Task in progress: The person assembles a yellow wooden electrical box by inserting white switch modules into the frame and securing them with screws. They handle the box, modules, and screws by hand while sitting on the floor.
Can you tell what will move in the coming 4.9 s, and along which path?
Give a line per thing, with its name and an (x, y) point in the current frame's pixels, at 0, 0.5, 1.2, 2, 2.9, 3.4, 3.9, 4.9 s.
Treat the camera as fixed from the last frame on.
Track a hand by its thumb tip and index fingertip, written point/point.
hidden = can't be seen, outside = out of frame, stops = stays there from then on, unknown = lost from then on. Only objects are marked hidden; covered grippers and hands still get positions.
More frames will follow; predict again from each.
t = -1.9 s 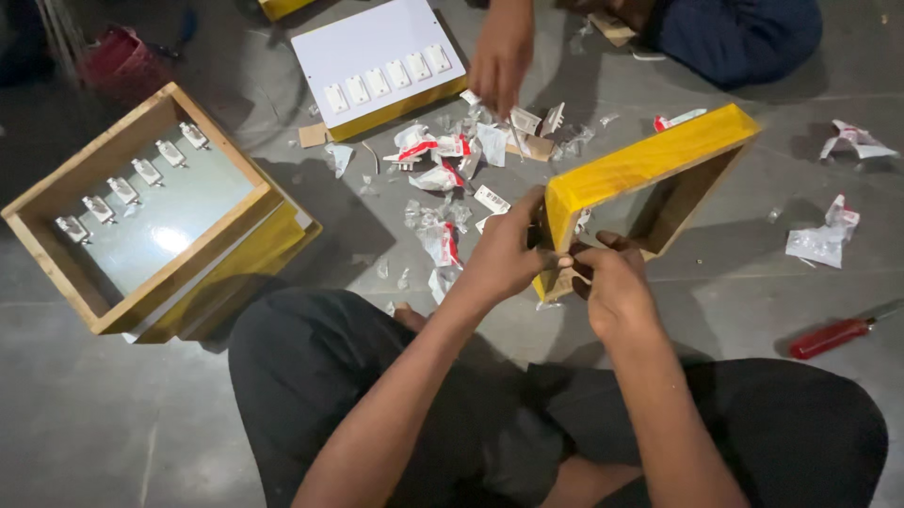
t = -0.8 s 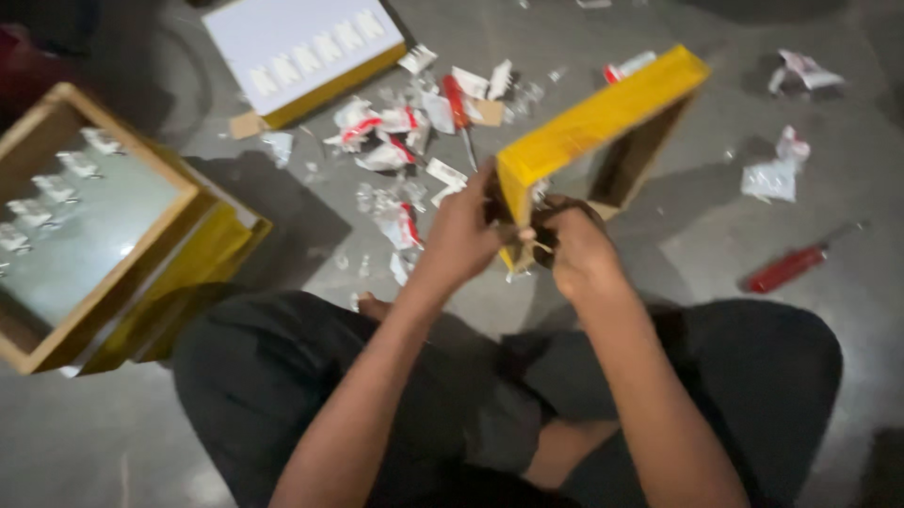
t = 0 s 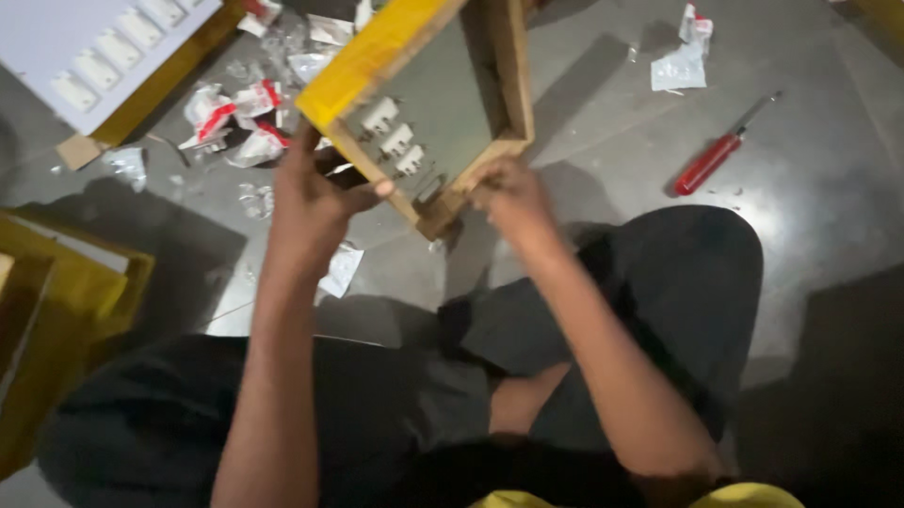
yellow wooden switch box with white panel: (421, 102) (424, 88) (439, 92) (435, 94) (444, 85) (456, 83) stops
left hand: (390, 187)/(341, 104) (395, 175)/(345, 88) (413, 197)/(361, 111) (410, 199)/(366, 121) (418, 199)/(376, 119) (424, 198)/(386, 119) (427, 197)/(388, 125) (429, 192)/(391, 118)
right hand: (474, 189)/(475, 179) (437, 216)/(452, 193) (461, 203)/(468, 188) (426, 183)/(443, 150) (428, 178)/(444, 140) (432, 174)/(449, 138) (435, 175)/(458, 148) (442, 174)/(458, 148)

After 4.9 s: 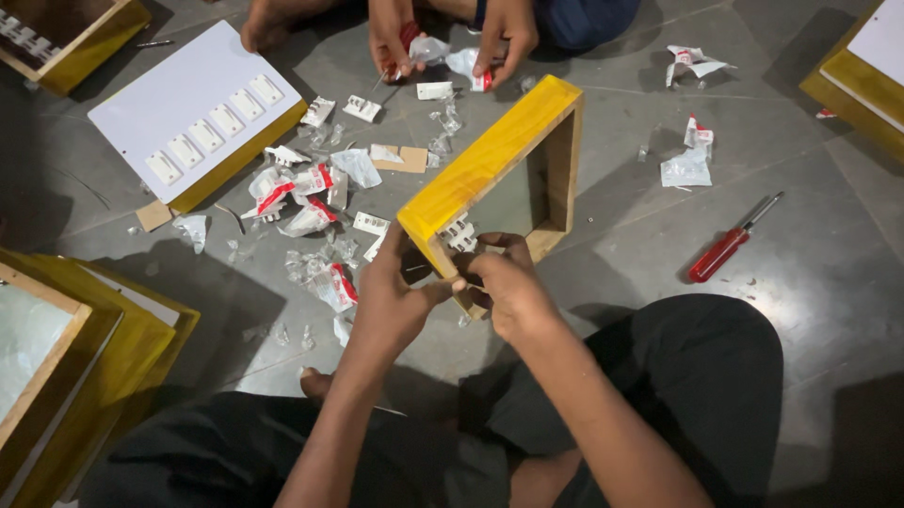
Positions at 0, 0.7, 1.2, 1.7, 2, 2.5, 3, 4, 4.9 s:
yellow wooden switch box with white panel: (494, 190) (494, 188) (489, 184) (488, 185) (485, 183) (482, 185) (479, 185) (474, 186) (448, 223)
left hand: (463, 284)/(432, 218) (463, 285)/(432, 217) (461, 281)/(428, 215) (461, 278)/(424, 211) (460, 278)/(424, 210) (454, 279)/(418, 210) (452, 279)/(416, 211) (455, 277)/(407, 204) (411, 252)/(386, 224)
right hand: (471, 263)/(485, 239) (466, 259)/(482, 243) (466, 279)/(481, 261) (459, 276)/(479, 256) (458, 278)/(479, 257) (455, 278)/(476, 252) (450, 278)/(474, 254) (448, 279)/(470, 255) (583, 234)/(601, 229)

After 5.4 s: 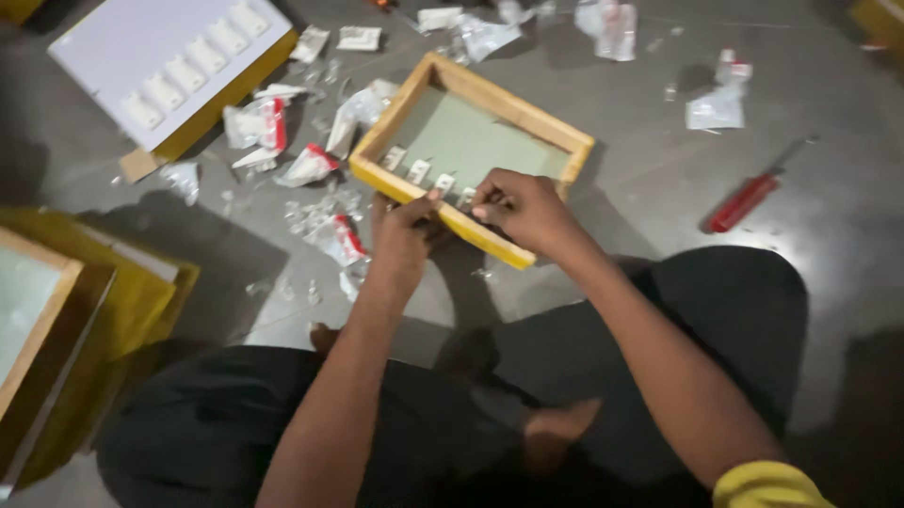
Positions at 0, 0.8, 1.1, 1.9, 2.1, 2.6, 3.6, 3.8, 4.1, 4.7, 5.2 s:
yellow wooden switch box with white panel: (470, 158) (482, 156) (484, 155) (496, 204) (496, 226) (493, 232) stops
left hand: (433, 193)/(409, 178) (443, 193)/(417, 175) (442, 193)/(414, 170) (438, 206)/(423, 161) (435, 220)/(425, 170) (433, 223)/(419, 178) (427, 225)/(417, 183) (430, 224)/(419, 182) (433, 227)/(416, 180) (429, 229)/(424, 188) (429, 228)/(428, 192)
right hand: (476, 209)/(477, 199) (483, 212)/(479, 199) (486, 217)/(466, 196) (477, 242)/(458, 230) (471, 258)/(455, 244) (460, 264)/(448, 251) (459, 268)/(448, 248) (458, 266)/(446, 246) (459, 267)/(448, 247) (464, 268)/(451, 254) (467, 266)/(452, 257)

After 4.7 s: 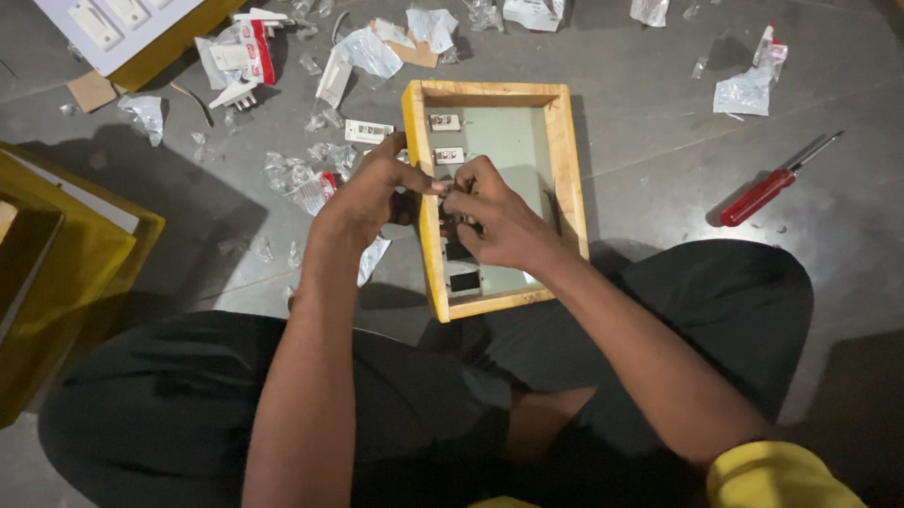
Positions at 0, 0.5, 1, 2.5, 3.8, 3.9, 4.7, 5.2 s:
left hand: (433, 187)/(425, 140) (433, 186)/(429, 146) (438, 187)/(421, 135) (436, 172)/(436, 151) (433, 140)/(439, 152) (426, 133)/(438, 154) (416, 128)/(443, 150) (412, 122)/(444, 151)
right hand: (464, 231)/(452, 215) (467, 230)/(452, 219) (458, 212)/(460, 180) (461, 219)/(461, 141) (457, 211)/(452, 122) (459, 182)/(466, 99) (466, 216)/(446, 157) (476, 197)/(449, 125)

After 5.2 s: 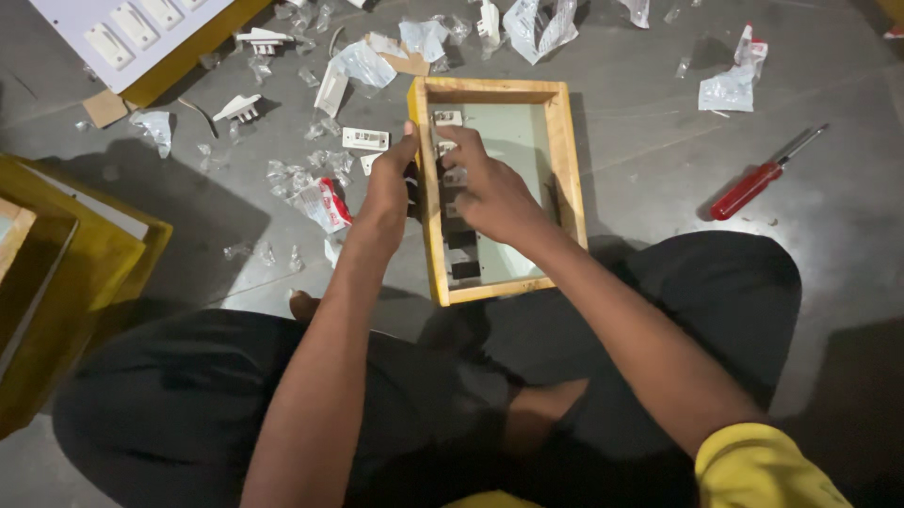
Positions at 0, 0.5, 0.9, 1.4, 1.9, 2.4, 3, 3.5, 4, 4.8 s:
yellow wooden switch box with white panel: (497, 190) (497, 194) (497, 191) (500, 190) (469, 178) (503, 188) (490, 200) stops
small clear plastic screw packet: hidden hidden hidden hidden hidden hidden hidden (453, 89) (487, 103) (493, 138)
left hand: (407, 128)/(438, 156) (416, 130)/(436, 159) (416, 131)/(435, 162) (459, 158)/(436, 155) (525, 218)/(538, 157) (367, 106)/(368, 91) (334, 126)/(332, 99) (444, 81)/(430, 85) (468, 90)/(466, 81) (487, 85)/(470, 64)
right hand: (468, 198)/(441, 130) (471, 196)/(439, 135) (471, 190)/(445, 120) (534, 141)/(536, 88) (699, 29)/(589, 68) (581, 146)/(590, 129) (573, 169)/(588, 140) (514, 128)/(512, 124) (515, 110)/(516, 97) (516, 104)/(515, 105)

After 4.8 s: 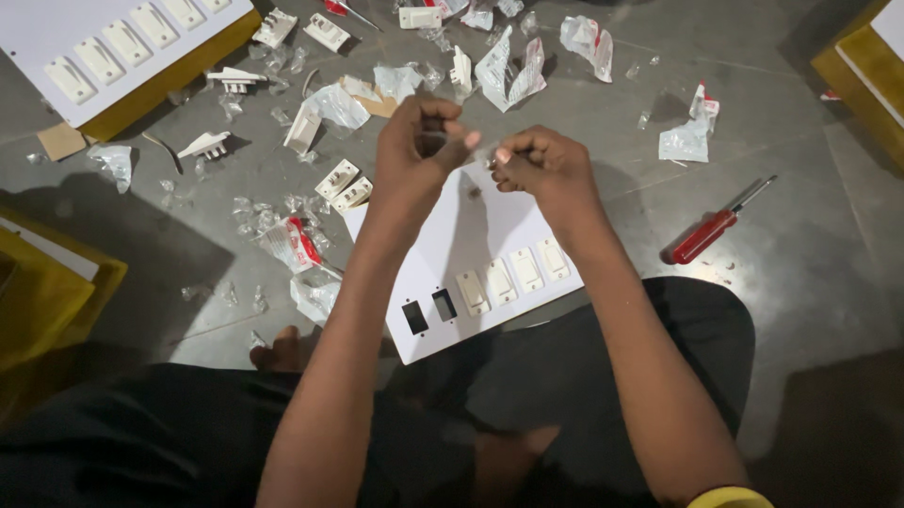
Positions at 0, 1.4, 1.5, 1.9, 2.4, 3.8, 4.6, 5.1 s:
small clear plastic screw packet: (473, 190) (473, 190) (473, 190) (508, 135) (496, 135) hidden hidden hidden
left hand: (473, 139)/(456, 118) (551, 191)/(542, 196) (593, 248)/(596, 237) (496, 141)/(510, 144) (493, 138)/(493, 145) (497, 187)/(491, 177) (484, 178)/(478, 165) (488, 184)/(481, 169)
right hand: (500, 157)/(499, 157) (564, 168)/(568, 153) (662, 112)/(666, 104) (552, 138)/(553, 129) (508, 150)/(516, 151) (504, 182)/(503, 185) (504, 183)/(512, 172) (507, 188)/(514, 163)

